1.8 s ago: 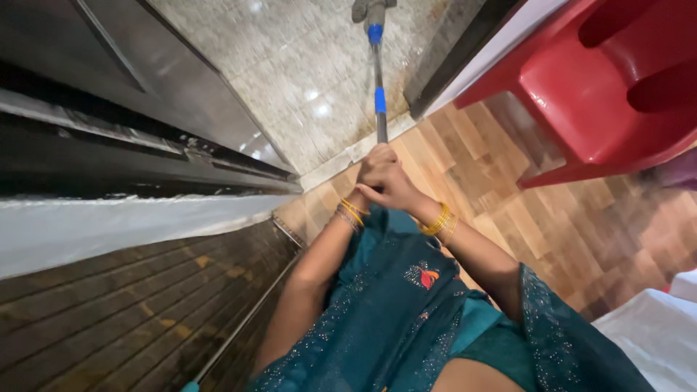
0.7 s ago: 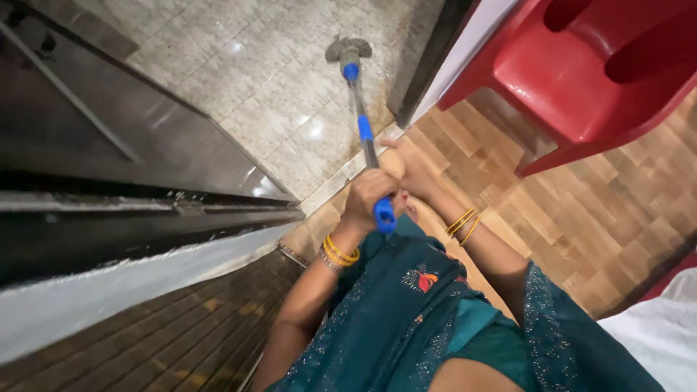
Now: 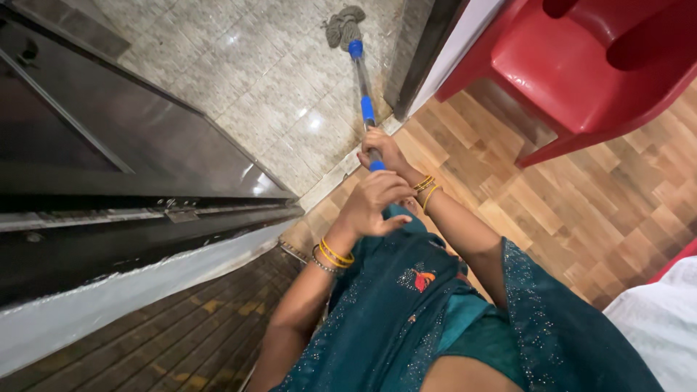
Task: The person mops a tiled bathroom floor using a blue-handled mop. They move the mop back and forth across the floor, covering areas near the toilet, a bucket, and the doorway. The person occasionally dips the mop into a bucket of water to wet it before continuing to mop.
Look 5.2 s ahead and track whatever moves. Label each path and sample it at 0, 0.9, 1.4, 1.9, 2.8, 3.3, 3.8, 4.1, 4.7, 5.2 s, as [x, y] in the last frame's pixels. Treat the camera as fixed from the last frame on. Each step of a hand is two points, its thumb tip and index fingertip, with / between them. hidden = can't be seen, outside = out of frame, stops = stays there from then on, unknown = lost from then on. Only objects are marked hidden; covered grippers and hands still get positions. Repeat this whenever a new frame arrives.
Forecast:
blue-handled mop with grey head: [368, 109] [371, 116] [375, 136] [354, 153] [350, 164] [345, 178] [338, 189] [315, 207] [353, 227] [412, 205]
left hand: [413, 217]/[410, 194] [425, 182]/[423, 180] [413, 211]/[412, 205] [381, 245]/[382, 241] [334, 262]/[348, 253] [342, 293]/[347, 267] [375, 316]/[362, 292] [384, 326]/[365, 305] [464, 300]/[445, 289] [481, 335]/[463, 326]
right hand: [359, 156]/[368, 155] [358, 169]/[377, 163] [361, 180]/[375, 182] [339, 206]/[347, 205] [326, 200]/[338, 205] [334, 213]/[334, 201] [339, 201]/[339, 193] [322, 219]/[318, 209] [338, 238]/[345, 230] [379, 225]/[388, 215]

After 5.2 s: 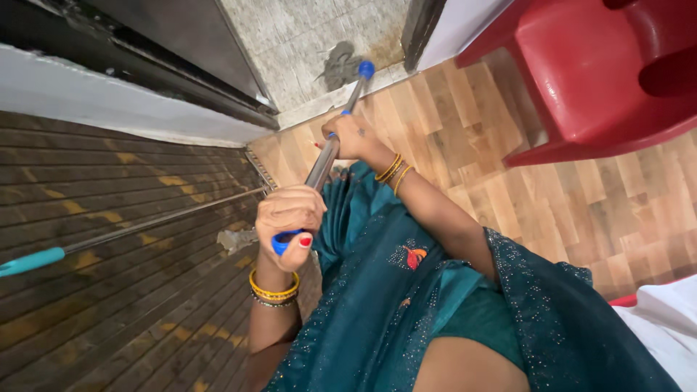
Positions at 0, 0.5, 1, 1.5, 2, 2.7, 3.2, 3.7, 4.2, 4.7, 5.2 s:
blue-handled mop with grey head: [341, 121] [351, 124] [374, 130] [374, 135] [373, 136] [369, 136] [363, 142] [309, 156] [278, 168] [328, 145] [375, 111]
left hand: [315, 235]/[313, 230] [297, 235]/[305, 229] [365, 257]/[359, 242] [370, 260]/[363, 247] [368, 260]/[360, 248] [360, 260]/[352, 248] [361, 272]/[348, 255] [354, 289]/[342, 274] [355, 279]/[334, 276] [372, 270]/[353, 263] [367, 237]/[358, 228]
right hand: [319, 146]/[334, 140] [341, 147]/[344, 143] [364, 147]/[368, 137] [369, 154]/[376, 133] [368, 157]/[376, 133] [365, 153]/[373, 134] [352, 157]/[373, 137] [310, 172]/[323, 151] [288, 196]/[288, 185] [324, 170]/[336, 170] [354, 141]/[362, 142]

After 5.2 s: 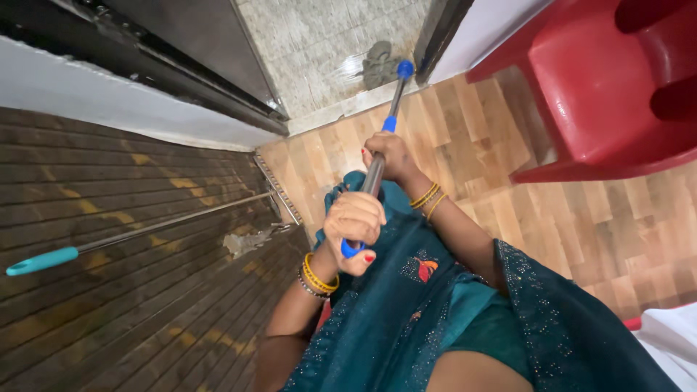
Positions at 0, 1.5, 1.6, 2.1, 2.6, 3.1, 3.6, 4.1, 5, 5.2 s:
blue-handled mop with grey head: [389, 126] [341, 112] [336, 113] [330, 108] [347, 84] [328, 90] [350, 56] [323, 89] [353, 48] [360, 40]
left hand: [377, 253]/[368, 243] [298, 232]/[289, 208] [292, 234]/[281, 208] [271, 234]/[266, 210] [309, 190]/[307, 179] [271, 180]/[264, 167] [301, 123]/[307, 118] [277, 195]/[294, 183] [284, 109]/[316, 124] [290, 105]/[324, 112]
right hand: [365, 152]/[373, 154] [348, 121]/[348, 131] [345, 123]/[344, 131] [335, 123]/[334, 128] [346, 99]/[347, 103] [327, 109]/[324, 114] [343, 79]/[342, 87] [323, 119]/[318, 124] [348, 79]/[347, 82] [351, 73]/[349, 79]

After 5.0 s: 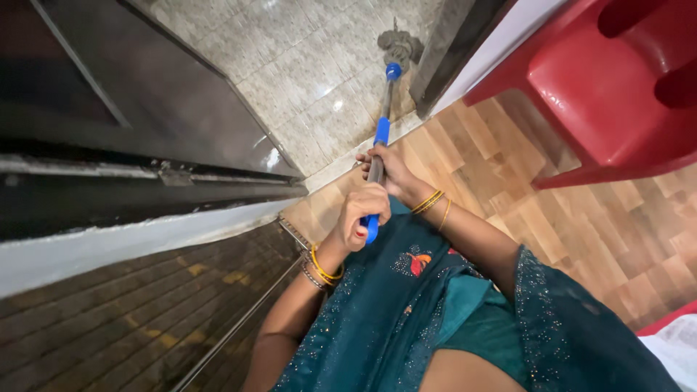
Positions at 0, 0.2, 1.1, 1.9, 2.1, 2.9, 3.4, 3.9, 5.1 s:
blue-handled mop with grey head: [382, 132] [383, 120] [386, 122] [385, 127] [385, 120] [360, 152] [341, 184] [314, 201] [391, 213]
left hand: [358, 229]/[374, 220] [360, 220]/[378, 205] [382, 215]/[388, 212] [362, 231]/[378, 212] [364, 219]/[380, 201] [329, 243]/[343, 228] [311, 309]/[322, 285] [336, 342]/[332, 322] outside/[459, 334]
right hand: [372, 148]/[370, 150] [371, 140]/[369, 145] [388, 150]/[382, 133] [358, 181]/[369, 177] [361, 170]/[371, 168] [332, 187]/[344, 188] [339, 188]/[344, 174] [318, 206]/[316, 189] [377, 220]/[383, 212]

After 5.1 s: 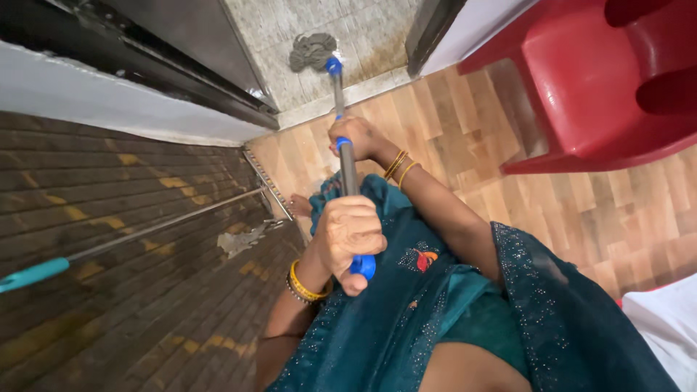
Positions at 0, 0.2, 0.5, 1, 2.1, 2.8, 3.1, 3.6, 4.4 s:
blue-handled mop with grey head: [341, 130] [360, 122] [373, 124] [346, 143] [286, 169] [314, 160] [332, 149] [360, 155] [358, 153]
left hand: [367, 291]/[371, 246] [363, 275]/[372, 239] [326, 253]/[343, 231] [285, 264]/[310, 250] [348, 288]/[339, 275] [384, 311]/[372, 267] [374, 309]/[371, 263] [369, 311]/[365, 276] [359, 293]/[366, 257]
right hand: [333, 150]/[341, 143] [348, 140]/[357, 136] [358, 135]/[367, 133] [343, 143]/[348, 138] [293, 173]/[292, 168] [317, 172]/[319, 164] [333, 160]/[335, 154] [357, 168]/[358, 157] [338, 184]/[345, 187]

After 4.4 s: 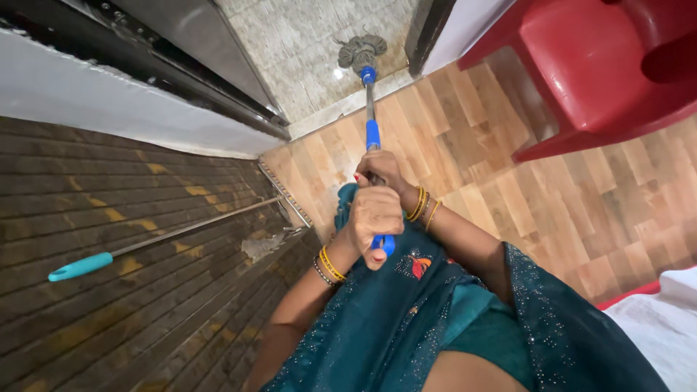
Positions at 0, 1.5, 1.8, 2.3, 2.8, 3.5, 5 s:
blue-handled mop with grey head: [372, 135] [379, 121] [379, 113] [399, 93] [400, 66] [412, 82] [405, 71]
left hand: [389, 261]/[391, 231] [419, 227]/[412, 209] [414, 222]/[414, 200] [449, 198]/[446, 181] [444, 163]/[444, 149] [478, 168]/[474, 164] [451, 167]/[446, 166]
right hand: [354, 172]/[362, 175] [370, 176]/[378, 178] [372, 168]/[381, 170] [398, 157]/[409, 154] [396, 124]/[407, 125] [399, 146]/[412, 144] [384, 143]/[395, 138]

